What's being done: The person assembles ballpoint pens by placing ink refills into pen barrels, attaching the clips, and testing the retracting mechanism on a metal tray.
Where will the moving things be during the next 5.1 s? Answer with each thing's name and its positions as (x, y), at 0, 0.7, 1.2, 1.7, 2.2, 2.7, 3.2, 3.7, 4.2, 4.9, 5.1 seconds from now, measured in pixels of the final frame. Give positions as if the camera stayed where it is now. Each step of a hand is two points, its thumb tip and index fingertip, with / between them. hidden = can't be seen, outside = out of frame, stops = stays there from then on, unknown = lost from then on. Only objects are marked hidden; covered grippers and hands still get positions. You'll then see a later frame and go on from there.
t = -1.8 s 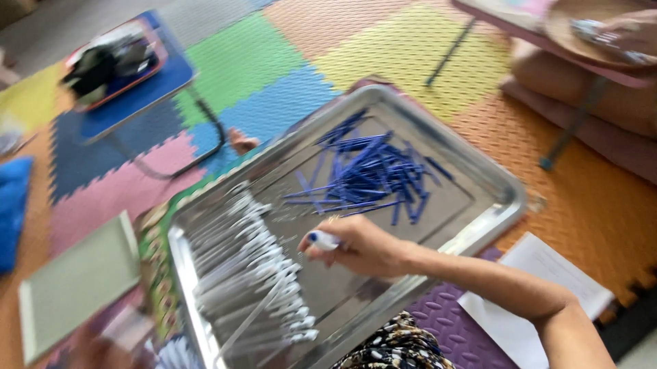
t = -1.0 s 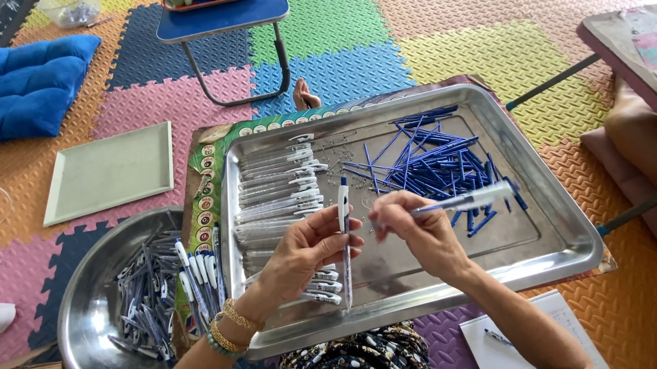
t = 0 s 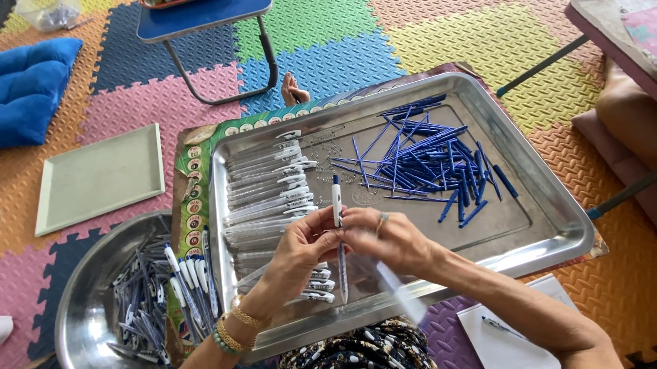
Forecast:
blue and white ballpoint pen: (395, 287) (462, 86) (441, 120) (443, 109) (417, 162) (419, 177) (452, 174) (475, 183) (447, 168) (459, 184) (454, 184)
clear pen with white clip: (340, 238) (324, 258) (302, 162) (304, 166) (276, 233) hidden hidden hidden hidden hidden hidden
clear pen with white clip: hidden hidden hidden hidden hidden hidden hidden (182, 292) (187, 288) (171, 317) (189, 285)
left hand: (344, 232)/(347, 208) (333, 251)/(346, 225) (313, 173)/(325, 175) (299, 171)/(314, 167) (291, 262)/(292, 235) (296, 291)/(295, 250) (193, 313)/(171, 301) (198, 322)/(177, 304) (193, 326)/(181, 311) (176, 347)/(169, 325) (194, 330)/(185, 308)
right hand: (349, 239)/(352, 241) (431, 114)/(424, 127) (442, 137)/(454, 145) (444, 131)/(447, 129) (409, 177)/(419, 191) (408, 197)/(414, 210) (435, 186)/(431, 206) (460, 185)/(447, 209) (433, 178)/(429, 203) (443, 184)/(428, 201) (437, 188)/(424, 203)

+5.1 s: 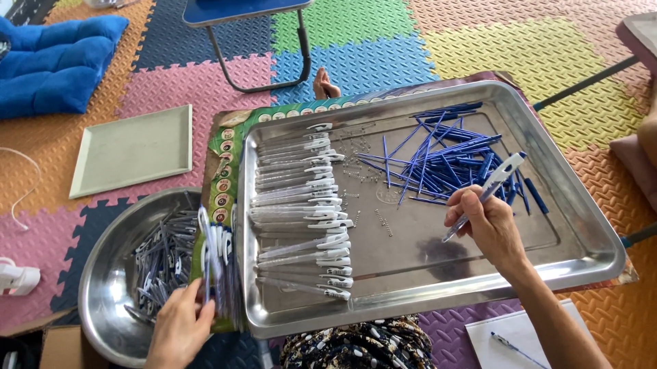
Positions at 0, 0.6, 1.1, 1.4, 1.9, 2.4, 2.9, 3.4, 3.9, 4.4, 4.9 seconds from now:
blue and white ballpoint pen: (485, 195) (438, 221) (443, 215) (440, 216) (489, 169) (442, 145) (477, 112) (536, 97) (512, 128) (448, 132) (390, 138)
clear pen with white clip: (208, 261) (315, 237) (356, 244) (358, 238) (353, 208) (355, 189) (379, 175) (321, 159) (314, 201) hidden hidden
left hand: (209, 305)/(202, 283) (321, 257)/(326, 243) (363, 244)/(367, 223) (368, 243)/(364, 215) (359, 216)/(363, 199) (359, 200)/(367, 184) (379, 180)/(387, 173) (334, 165)/(338, 163) (319, 200)/(317, 202) (318, 264)/(310, 212) (286, 273)/(276, 227)
right hand: (467, 196)/(450, 211) (383, 242)/(383, 229) (383, 223)/(389, 216) (377, 222)/(387, 218) (416, 181)/(410, 179) (423, 162)/(408, 165) (443, 141)/(434, 166) (517, 119)/(508, 140) (501, 146)/(520, 167) (450, 150)/(453, 158) (378, 174)/(409, 153)

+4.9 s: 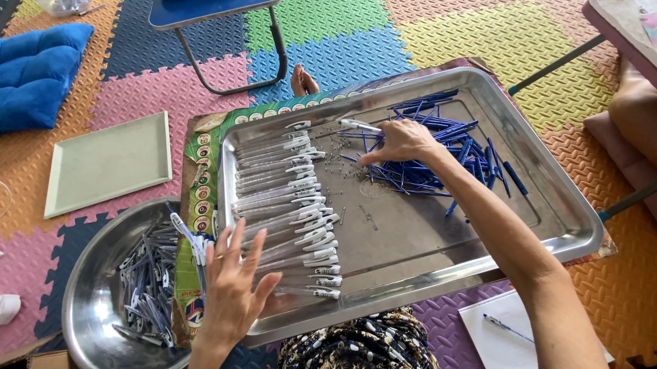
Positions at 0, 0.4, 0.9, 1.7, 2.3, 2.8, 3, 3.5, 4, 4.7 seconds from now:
blue and white ballpoint pen: (370, 129) (366, 146) (367, 153) (353, 133) (389, 155) (364, 177) (355, 181) (397, 115) (449, 154) (444, 193)
pile of blue refills and plungers: (436, 156) (437, 154) (441, 154) (441, 156) (446, 156) (463, 148) (460, 146) (445, 158) (445, 151) (445, 151)
left hand: (275, 274)/(261, 229) (253, 278)/(238, 239) (220, 267)/(195, 239) (222, 260)/(207, 236) (221, 260)/(206, 236) (210, 247)/(204, 243) (212, 248)/(203, 240) (204, 243)/(197, 240) (209, 244)/(201, 243) (213, 228)/(209, 238)
right hand: (361, 166)/(391, 142) (377, 171)/(391, 156) (383, 161)/(395, 164) (384, 135)/(373, 133) (410, 151)/(398, 144) (375, 176)/(387, 167) (379, 174)/(385, 172) (429, 114)/(405, 104) (440, 160)/(437, 156) (420, 213)/(411, 220)

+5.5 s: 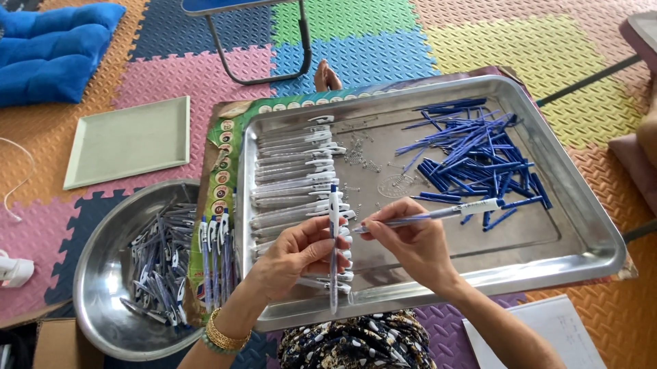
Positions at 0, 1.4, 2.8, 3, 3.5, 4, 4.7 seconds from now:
blue and white ballpoint pen: (431, 215) (424, 223) (555, 93) (548, 93) (525, 95) (531, 89) (506, 94)
clear pen with white clip: (334, 249) (346, 247) (303, 186) (294, 177) hidden hidden hidden
left hand: (332, 242)/(344, 221) (347, 248)/(356, 218) (317, 198)/(323, 195) (304, 195)/(308, 193) (315, 214)/(325, 191) (375, 186)/(381, 183) (376, 188)/(380, 177)
right hand: (369, 227)/(372, 221) (361, 232)/(367, 227) (525, 109)/(511, 119) (518, 111)/(505, 122) (497, 115)/(484, 127) (505, 110)/(497, 113) (482, 112)/(475, 120)

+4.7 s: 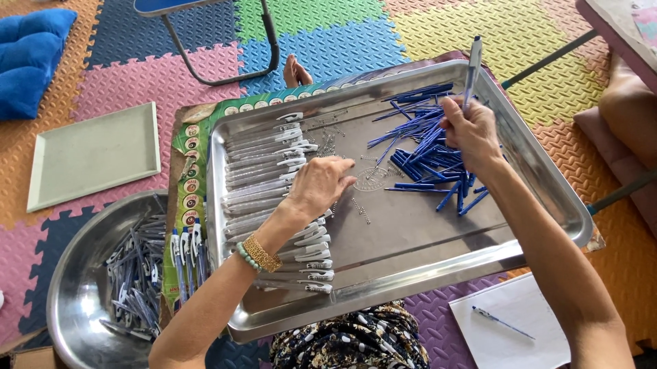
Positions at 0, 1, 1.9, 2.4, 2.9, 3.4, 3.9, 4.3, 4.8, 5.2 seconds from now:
blue and white ballpoint pen: (471, 77) (500, 187) (440, 214) (416, 226) (399, 330) (385, 190) (486, 120) (405, 137) (394, 154) (453, 87)
clear pen with white clip: hidden (182, 262) (325, 268) (338, 266) (342, 261) (358, 282) (350, 295) (334, 278) (293, 181) (266, 185)
blue ink refill: hidden hidden hidden hidden hidden hidden (371, 212) (376, 200) (407, 163) (423, 137)
left hand: (352, 181)/(355, 169) (189, 262)/(179, 263) (321, 258)/(331, 241) (339, 268)/(347, 240) (346, 266)/(346, 233) (361, 286)/(373, 255) (355, 290)/(369, 265) (340, 275)/(356, 249) (313, 195)/(321, 188) (272, 193)/(281, 181)
right hand: (449, 97)/(444, 105) (483, 191)/(456, 206) (386, 234)/(389, 226) (357, 246)/(367, 236) (353, 275)/(349, 262) (373, 217)/(369, 226) (464, 134)/(475, 141) (392, 166)/(384, 179) (393, 149)/(390, 144) (428, 106)/(422, 117)

